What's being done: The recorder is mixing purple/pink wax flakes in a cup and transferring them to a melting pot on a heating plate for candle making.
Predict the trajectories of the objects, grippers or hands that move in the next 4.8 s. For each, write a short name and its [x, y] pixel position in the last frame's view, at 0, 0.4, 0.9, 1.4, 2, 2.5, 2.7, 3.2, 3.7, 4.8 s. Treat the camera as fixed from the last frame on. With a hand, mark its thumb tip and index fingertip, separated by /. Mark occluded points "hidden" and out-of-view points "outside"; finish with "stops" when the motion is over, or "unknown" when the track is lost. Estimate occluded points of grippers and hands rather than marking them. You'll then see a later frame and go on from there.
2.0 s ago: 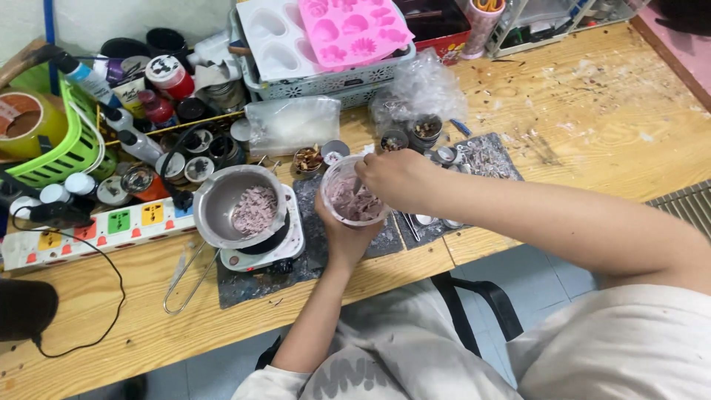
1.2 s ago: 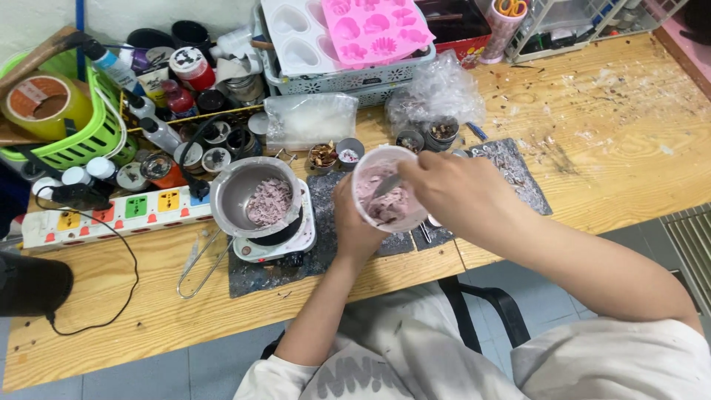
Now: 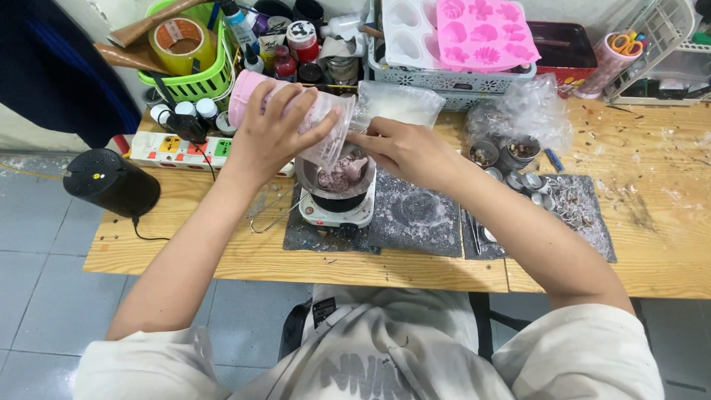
translucent plastic cup of pink wax: [295, 118] [294, 115] [287, 115] [293, 112] [303, 115] [306, 116] [307, 117] [310, 117] [304, 128] [310, 127]
metal spoon: [353, 136] [354, 144] [356, 138] [364, 147] hidden hidden hidden hidden hidden hidden
left hand: [300, 121]/[337, 110] [302, 118]/[342, 116] [290, 121]/[333, 117] [299, 122]/[309, 95] [306, 121]/[344, 120] [304, 124]/[346, 121] [312, 125]/[350, 122] [318, 125]/[348, 124] [312, 143]/[342, 122] [312, 154]/[344, 108]
right hand: [369, 156]/[345, 135] [366, 164]/[349, 147] [380, 158]/[359, 152] [384, 152]/[372, 137] [365, 151]/[348, 129] [371, 166]/[350, 143] [373, 152]/[361, 130] [373, 165]/[357, 142] [367, 154]/[349, 131] [369, 152]/[359, 128]

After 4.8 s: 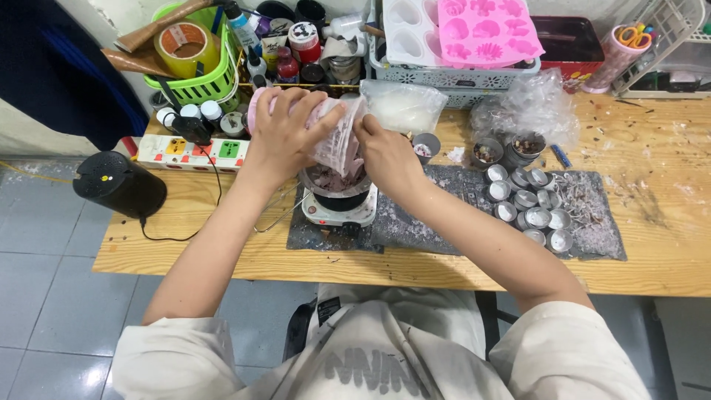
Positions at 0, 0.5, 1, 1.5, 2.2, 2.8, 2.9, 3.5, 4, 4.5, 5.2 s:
translucent plastic cup of pink wax: [311, 127] [311, 128] [307, 122] [313, 123] [311, 121] [311, 128] [309, 127] [307, 128] [308, 128] [302, 131] [322, 146]
metal spoon: hidden hidden hidden hidden hidden [368, 128] [367, 130] [365, 138] [363, 137] [362, 135] [379, 151]
left hand: [314, 153]/[345, 107] [315, 154]/[342, 109] [316, 130]/[340, 108] [327, 133]/[357, 110] [318, 123]/[352, 109] [323, 135]/[353, 115] [322, 130]/[352, 113] [313, 142]/[347, 118] [313, 140]/[350, 119] [307, 160]/[340, 116] [317, 176]/[361, 121]
right hand: [371, 150]/[360, 127] [378, 138]/[369, 106] [366, 149]/[356, 130] [374, 155]/[368, 135] [379, 149]/[374, 126] [389, 136]/[379, 108] [387, 142]/[379, 115] [383, 155]/[371, 139] [377, 153]/[369, 132] [379, 159]/[367, 131] [395, 164]/[375, 153]

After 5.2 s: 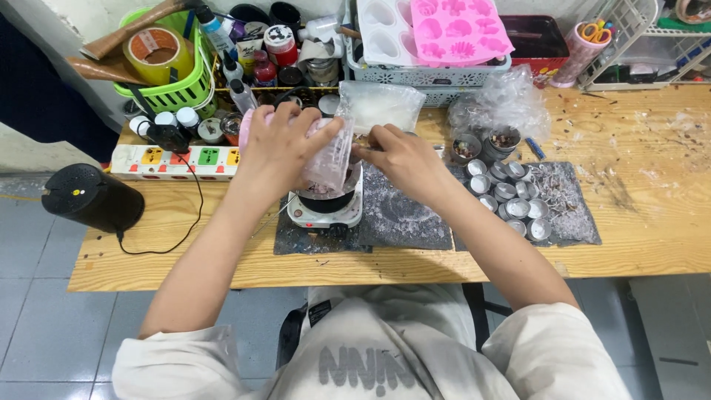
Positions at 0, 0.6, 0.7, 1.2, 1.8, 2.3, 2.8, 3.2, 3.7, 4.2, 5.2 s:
translucent plastic cup of pink wax: [302, 146] [303, 145] [303, 145] [398, 125] [431, 183] [425, 182] [424, 172] [422, 175] [426, 177] [425, 177] [419, 168]
metal spoon: [359, 149] [357, 145] [362, 139] [467, 110] [476, 167] [442, 159] [425, 167] [420, 176] [415, 192] [423, 188] [442, 179]
left hand: [299, 176]/[340, 119] [307, 187]/[337, 112] [303, 182]/[337, 112] [384, 180]/[383, 80] [452, 210]/[400, 183] [448, 208]/[389, 175] [446, 202]/[396, 161] [443, 205]/[404, 163] [444, 207]/[409, 163] [446, 208]/[406, 163] [444, 194]/[401, 156]
right hand: [375, 161]/[355, 151] [370, 165]/[354, 152] [376, 159]/[357, 146] [480, 126]/[472, 116] [500, 172]/[499, 157] [468, 170]/[458, 152] [446, 171]/[445, 160] [442, 180]/[443, 171] [434, 203]/[439, 197] [426, 203]/[429, 197] [417, 181]/[431, 194]

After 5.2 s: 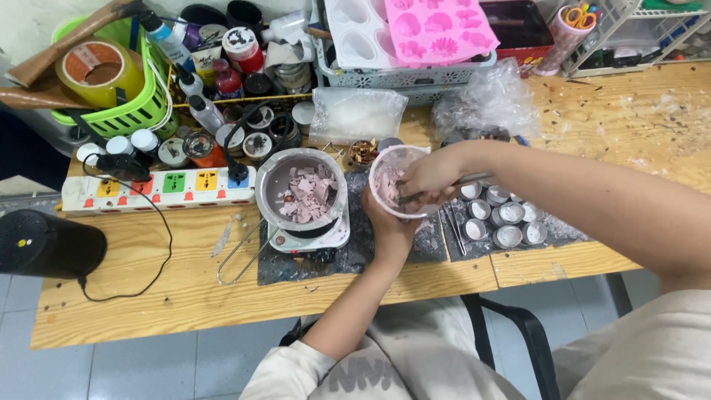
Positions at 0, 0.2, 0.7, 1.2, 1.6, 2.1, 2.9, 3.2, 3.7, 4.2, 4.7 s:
translucent plastic cup of pink wax: [402, 182] [398, 175] [413, 173] [404, 182] [399, 181] [402, 182] [409, 188] [415, 189] [406, 183] [401, 186] [398, 181]
metal spoon: [428, 192] [436, 171] [419, 163] [399, 153] [396, 186] [400, 186] [394, 196] [417, 198] [398, 191] [394, 193] [392, 190]
left hand: [431, 208]/[383, 171] [419, 203]/[364, 174] [425, 209]/[396, 179] [424, 212]/[369, 174] [428, 211]/[373, 173] [426, 213]/[377, 174] [425, 224]/[383, 170] [432, 223]/[395, 173] [425, 214]/[378, 177] [425, 218]/[377, 172] [419, 214]/[374, 174]
right hand: [402, 195]/[418, 208] [409, 174]/[425, 188] [335, 176]/[331, 164] [417, 159]/[408, 139] [423, 188]/[424, 177] [420, 190]/[425, 186] [420, 213]/[419, 202] [414, 205]/[422, 204] [431, 198]/[433, 191] [415, 190]/[422, 188] [410, 189]/[416, 187]

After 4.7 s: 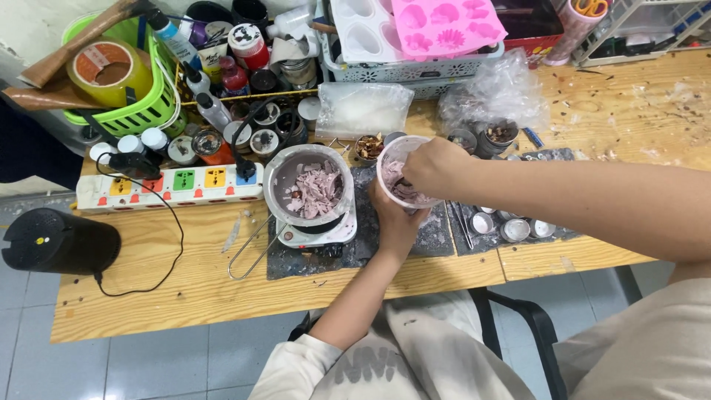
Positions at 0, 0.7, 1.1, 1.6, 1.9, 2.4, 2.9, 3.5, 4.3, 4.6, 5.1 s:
translucent plastic cup of pink wax: [409, 172] [415, 176] [407, 172] [407, 170] [407, 169] [409, 170] [413, 173] [459, 195] [245, 143] [247, 135] [248, 136]
metal spoon: [403, 181] [399, 180] [399, 184] [394, 165] [405, 157] [424, 178] [427, 164] [444, 181] [304, 143] hidden hidden
left hand: [431, 205]/[384, 166] [437, 208]/[384, 167] [433, 204]/[381, 166] [432, 202]/[380, 167] [431, 202]/[378, 167] [433, 200]/[381, 163] [437, 201]/[387, 162] [464, 214]/[425, 162] [264, 167]/[269, 124] [253, 143]/[272, 123] [259, 148]/[268, 121]
right hand: [421, 180]/[427, 177] [422, 175]/[422, 175] [423, 184]/[427, 182] [428, 156]/[433, 154] [437, 159]/[438, 153] [455, 178]/[450, 168] [467, 164]/[443, 136] [506, 217]/[464, 165] [334, 159]/[308, 146] [345, 152]/[308, 126] [354, 162]/[324, 135]

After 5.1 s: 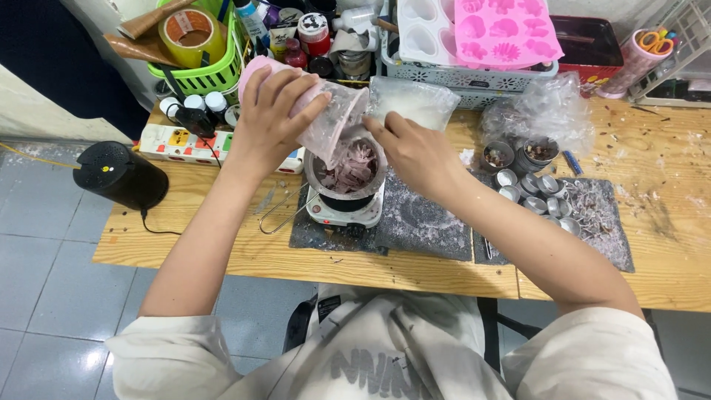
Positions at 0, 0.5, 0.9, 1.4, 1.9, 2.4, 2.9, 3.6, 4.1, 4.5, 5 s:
translucent plastic cup of pink wax: [304, 109] [313, 117] [310, 115] [313, 103] [433, 107] [473, 184] [463, 183] [463, 195] [469, 209] [473, 205] [459, 198]
metal spoon: hidden hidden hidden [373, 137] [473, 109] [498, 182] [459, 181] [449, 196] [455, 206] [467, 205] [450, 194]
left hand: [310, 123]/[326, 97] [311, 126]/[327, 102] [308, 125]/[330, 105] [311, 108]/[344, 103] [426, 168]/[399, 68] [487, 218]/[452, 166] [473, 221]/[432, 172] [472, 232]/[436, 178] [472, 239]/[466, 186] [475, 229]/[444, 186] [473, 224]/[436, 178]
right hand: [393, 151]/[371, 121] [384, 153]/[360, 118] [382, 152]/[358, 122] [403, 161]/[379, 135] [519, 127]/[499, 100] [535, 189]/[532, 176] [483, 183]/[487, 176] [479, 221]/[481, 210] [470, 220]/[476, 218] [489, 228]/[493, 228] [475, 207]/[475, 206]

